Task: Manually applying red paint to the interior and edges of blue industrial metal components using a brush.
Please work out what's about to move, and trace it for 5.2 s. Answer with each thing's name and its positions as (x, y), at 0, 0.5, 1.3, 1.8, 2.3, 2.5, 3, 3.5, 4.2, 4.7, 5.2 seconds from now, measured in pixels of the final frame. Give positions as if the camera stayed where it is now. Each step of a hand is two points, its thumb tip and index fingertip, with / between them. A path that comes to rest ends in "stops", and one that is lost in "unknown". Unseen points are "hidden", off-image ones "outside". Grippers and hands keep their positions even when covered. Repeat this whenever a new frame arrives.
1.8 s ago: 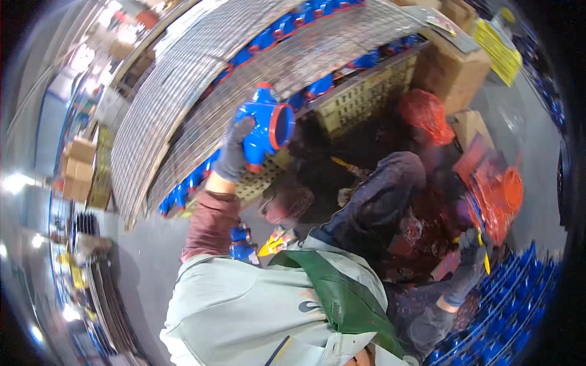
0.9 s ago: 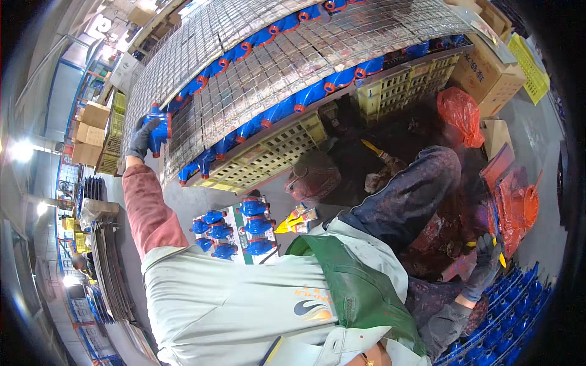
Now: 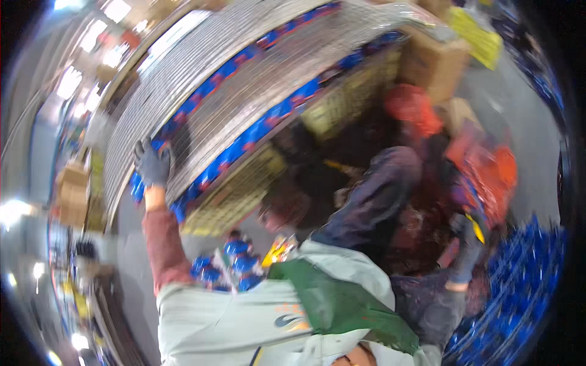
yellow-handled paintbrush: (473, 224) (520, 270) hidden hidden hidden hidden (519, 195) (514, 190) (531, 212) (532, 223) (530, 225)
blue metal valve housing: hidden hidden hidden hidden (532, 272) (508, 217) (466, 129) (455, 91) (498, 174) (500, 191) (503, 187)
left hand: (165, 148)/(146, 135) outside outside (402, 256)/(412, 256) (487, 279)/(504, 254) (498, 185)/(516, 185) (448, 94)/(467, 101) (430, 80)/(454, 81) (481, 205)/(494, 149) (478, 209)/(501, 178) (488, 213)/(499, 162)
right hand: (469, 222)/(469, 212) (513, 274)/(524, 254) unknown

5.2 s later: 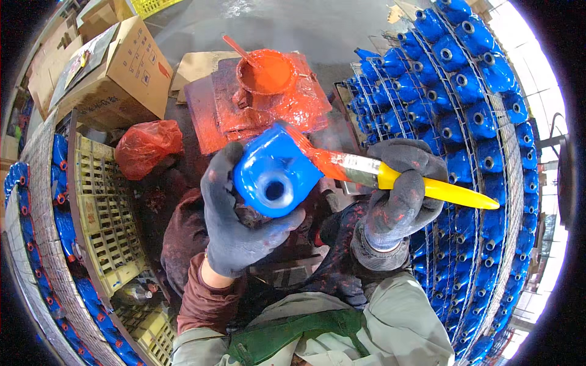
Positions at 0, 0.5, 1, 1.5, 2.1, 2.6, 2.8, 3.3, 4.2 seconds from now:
yellow-handled paintbrush: (392, 178) (390, 183) (376, 145) (359, 138) (371, 112) (343, 126) (347, 132) (314, 120) (337, 128)
blue metal valve housing: (277, 171) (270, 177) (261, 187) (297, 234) (287, 185) (281, 168) (278, 167) (258, 175) (281, 171)
left hand: (300, 214)/(233, 146) (204, 180)/(260, 155) (191, 177)/(282, 165) (230, 195)/(331, 213) (250, 166)/(280, 158) (297, 190)/(267, 139) (296, 187)/(262, 138) (218, 153)/(295, 149) (296, 186)/(268, 152)
right hand: (408, 185)/(397, 160) (408, 194)/(390, 161) (400, 146)/(375, 132) (376, 131)/(353, 113) (388, 105)/(367, 98) (321, 123)/(320, 121) (330, 122)/(328, 114) (331, 112)/(306, 108) (320, 127)/(320, 122)

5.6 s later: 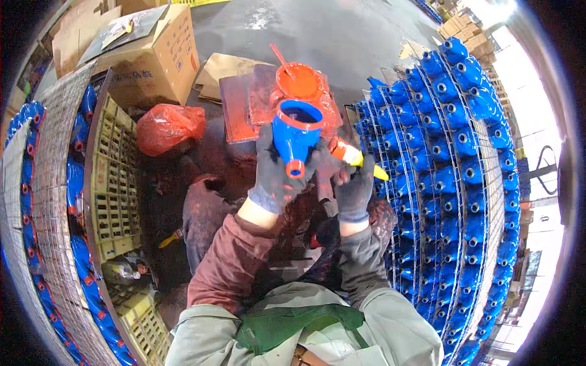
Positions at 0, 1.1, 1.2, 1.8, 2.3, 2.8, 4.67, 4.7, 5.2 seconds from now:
yellow-handled paintbrush: (357, 159) (381, 234) (363, 238) (339, 193) (328, 183) (325, 186) (511, 230) (509, 230) (529, 227)
blue metal valve housing: (297, 134) (305, 185) (304, 182) (284, 173) (241, 203) outside hidden hidden hidden
left hand: (258, 126)/(308, 125) (303, 206)/(299, 184) (301, 203)/(295, 174) (242, 168)/(280, 153) (198, 211)/(230, 180) outside (273, 245)/(273, 231) (274, 245)/(273, 231) (289, 250)/(294, 235)
right hand: (369, 157)/(355, 157) (389, 240)/(379, 226) (368, 246)/(366, 225) (350, 189)/(336, 190) (330, 184)/(330, 177) (338, 182)/(321, 183) (507, 227)/(511, 220) (505, 229)/(511, 222) (520, 224)/(526, 218)

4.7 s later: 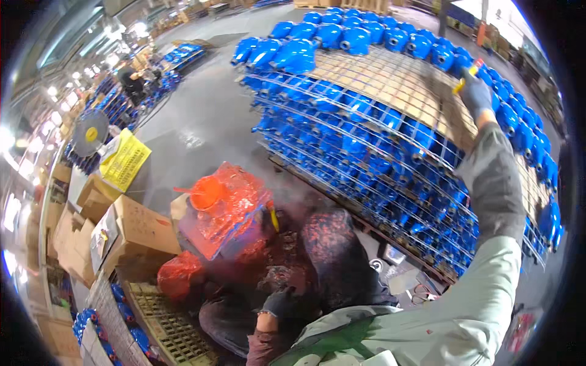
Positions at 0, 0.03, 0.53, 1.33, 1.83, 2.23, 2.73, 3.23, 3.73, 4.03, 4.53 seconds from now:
yellow-handled paintbrush: (468, 77) (467, 79) (469, 53) (485, 92) (460, 94) (367, 154) (256, 202) (225, 179) (243, 170) (229, 184) (218, 220)
blue metal valve housing: hidden hidden hidden (481, 99) (457, 111) (301, 236) (199, 264) (149, 276) (162, 264) (188, 253) (212, 249)
left hand: (297, 298)/(292, 288) (298, 298)/(292, 288) (303, 295)/(301, 282) (300, 296)/(294, 286) (299, 287)/(293, 279) (340, 269)/(318, 221) (152, 266)/(175, 239) (146, 299)/(140, 273) (156, 290)/(158, 260) (207, 264)/(171, 257) (233, 262)/(193, 250)
right hand: (462, 81)/(458, 69) (464, 84)/(461, 72) (459, 66)/(456, 52) (483, 110)/(478, 88) (449, 112)/(447, 94) (335, 190)/(341, 144) (251, 199)/(242, 186) (220, 182)/(221, 178) (240, 166)/(243, 169) (228, 181)/(227, 178) (217, 217)/(219, 211)

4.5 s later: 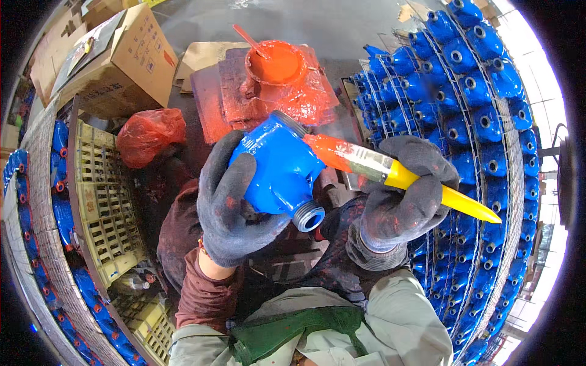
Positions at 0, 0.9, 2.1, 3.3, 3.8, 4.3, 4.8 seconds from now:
yellow-handled paintbrush: (400, 177) (392, 175) (364, 132) (362, 121) (344, 103) (345, 118) (364, 125)
blue metal valve housing: (277, 170) (266, 164) (308, 242) (282, 167) (288, 162) (287, 160) (291, 178)
left hand: (288, 205)/(251, 158) (218, 180)/(253, 140) (249, 186)/(341, 209) (279, 164)/(266, 136) (227, 154)/(285, 133) (300, 178)/(273, 136) (296, 179)/(279, 140)
right hand: (431, 189)/(399, 155) (418, 190)/(397, 161) (384, 123)/(366, 102) (367, 110)/(358, 108) (355, 99)/(332, 95) (341, 108)/(330, 109) (350, 115)/(352, 112)

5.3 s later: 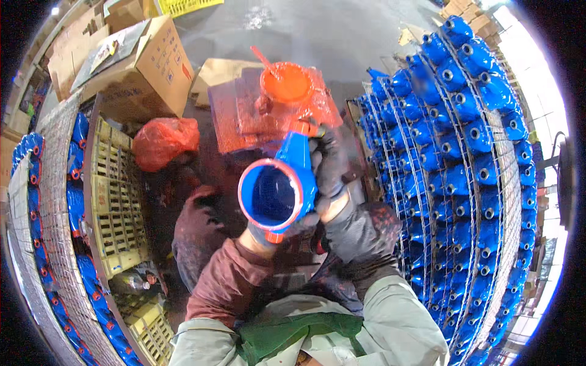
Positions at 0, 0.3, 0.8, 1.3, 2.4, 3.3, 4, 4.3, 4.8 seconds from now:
yellow-handled paintbrush: (311, 130) (302, 119) (340, 219) (377, 224) (301, 185) (368, 146) (376, 144) (380, 150) (357, 320)
blue metal valve housing: (279, 188) (289, 174) (261, 141) (264, 155) (313, 229) (305, 186) (249, 183) (211, 238) (269, 292)
left hand: (258, 167)/(310, 165) (266, 174)/(318, 162) (222, 140)/(263, 124) (246, 150)/(256, 126) (330, 250)/(338, 237) (307, 207)/(313, 172) (196, 165)/(260, 156) (153, 238)/(195, 207) (245, 320)/(242, 257)
right hand: (328, 118)/(301, 117) (329, 120)/(295, 111) (343, 226)/(335, 211) (382, 229)/(379, 205) (291, 195)/(293, 185) (378, 144)/(364, 145) (379, 140)/(374, 142) (384, 146)/(374, 151) (360, 329)/(358, 312)

